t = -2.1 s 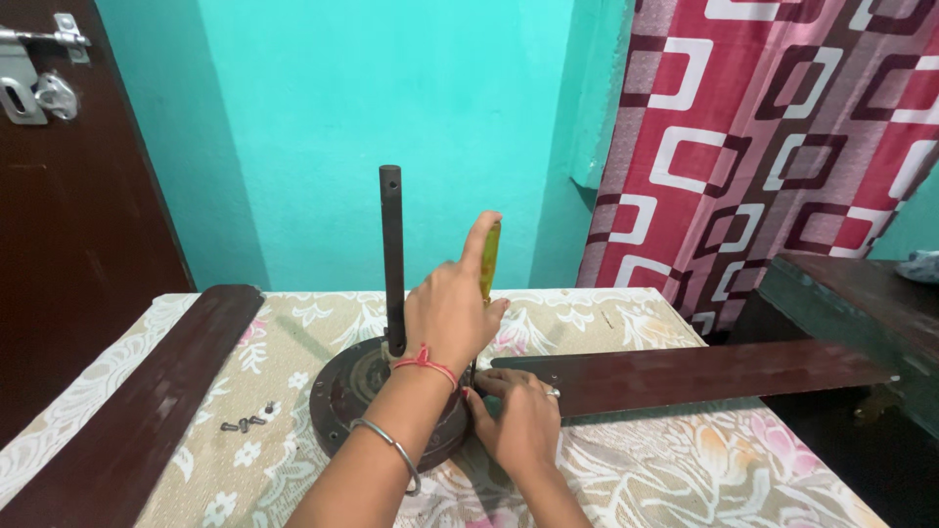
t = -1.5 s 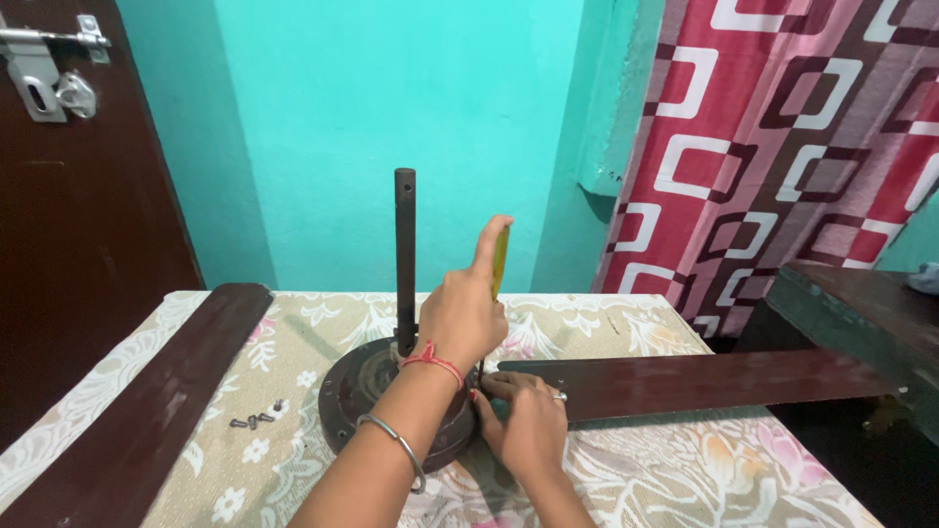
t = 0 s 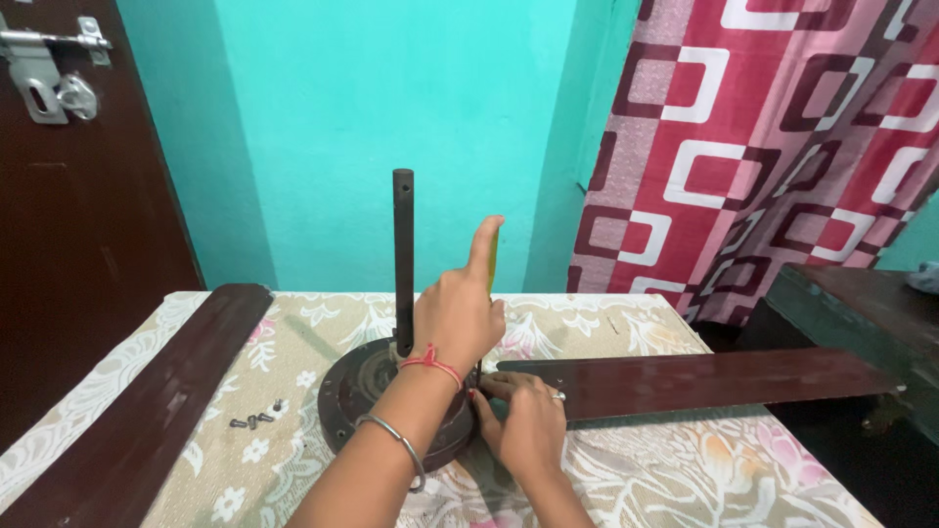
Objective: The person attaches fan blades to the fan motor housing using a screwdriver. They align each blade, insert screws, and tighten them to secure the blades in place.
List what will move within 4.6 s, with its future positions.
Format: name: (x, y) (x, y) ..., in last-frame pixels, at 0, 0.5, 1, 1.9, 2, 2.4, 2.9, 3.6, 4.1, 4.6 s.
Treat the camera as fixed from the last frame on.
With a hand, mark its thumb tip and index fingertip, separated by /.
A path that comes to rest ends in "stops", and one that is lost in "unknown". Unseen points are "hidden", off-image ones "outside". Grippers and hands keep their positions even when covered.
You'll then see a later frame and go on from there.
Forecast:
left hand: (493, 306)/(493, 216) (502, 310)/(509, 217) (497, 304)/(503, 214) (516, 308)/(508, 216) (508, 308)/(507, 215) (504, 309)/(507, 216) (517, 307)/(507, 217) (509, 306)/(506, 213) (493, 307)/(505, 214) (496, 306)/(513, 214)
right hand: (477, 397)/(485, 378) (476, 395)/(487, 382) (477, 396)/(485, 381) (478, 394)/(488, 381) (487, 390)/(502, 372) (581, 384)/(692, 407) (528, 386)/(533, 377) (517, 389)/(523, 382) stops

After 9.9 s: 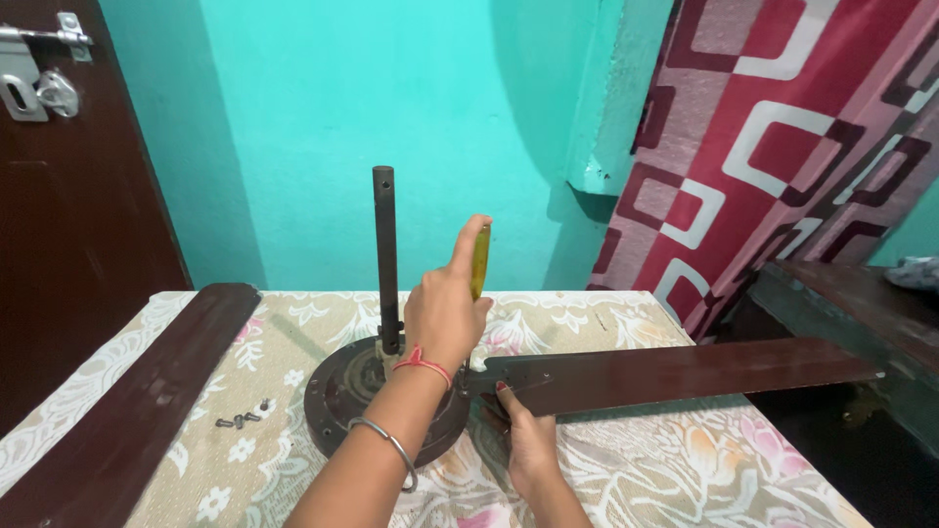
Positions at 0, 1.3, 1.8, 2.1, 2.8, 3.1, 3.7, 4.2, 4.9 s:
left hand: (485, 305)/(480, 214) (496, 308)/(485, 216) (481, 308)/(487, 216) (494, 306)/(489, 214) (509, 311)/(505, 222) (494, 311)/(501, 220) (488, 314)/(493, 221) (481, 306)/(495, 213) (488, 302)/(497, 207)

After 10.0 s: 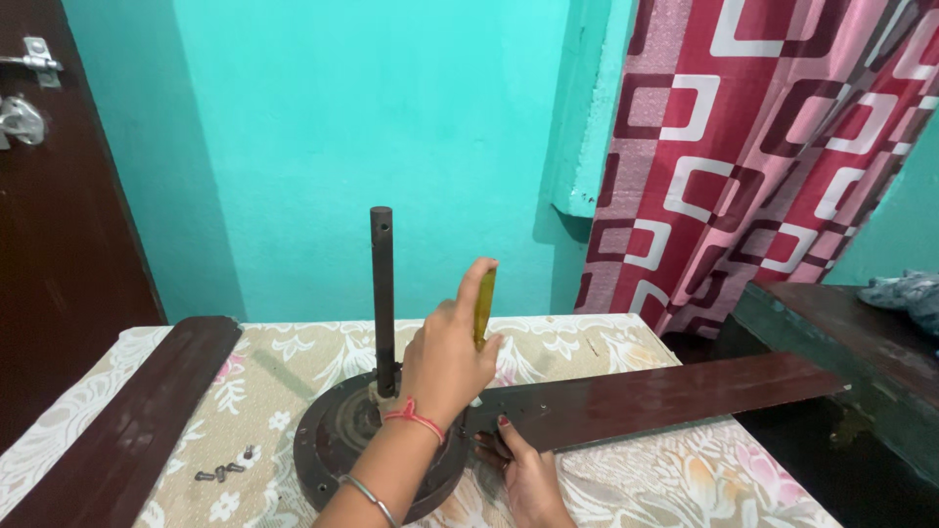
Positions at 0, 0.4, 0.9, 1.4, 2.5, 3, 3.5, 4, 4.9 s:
left hand: (498, 344)/(487, 257) (489, 342)/(485, 253) (494, 347)/(498, 257) (498, 346)/(505, 255) (467, 325)/(471, 253) (465, 333)/(474, 247) (479, 343)/(499, 250) (466, 348)/(473, 249) (485, 351)/(478, 261)

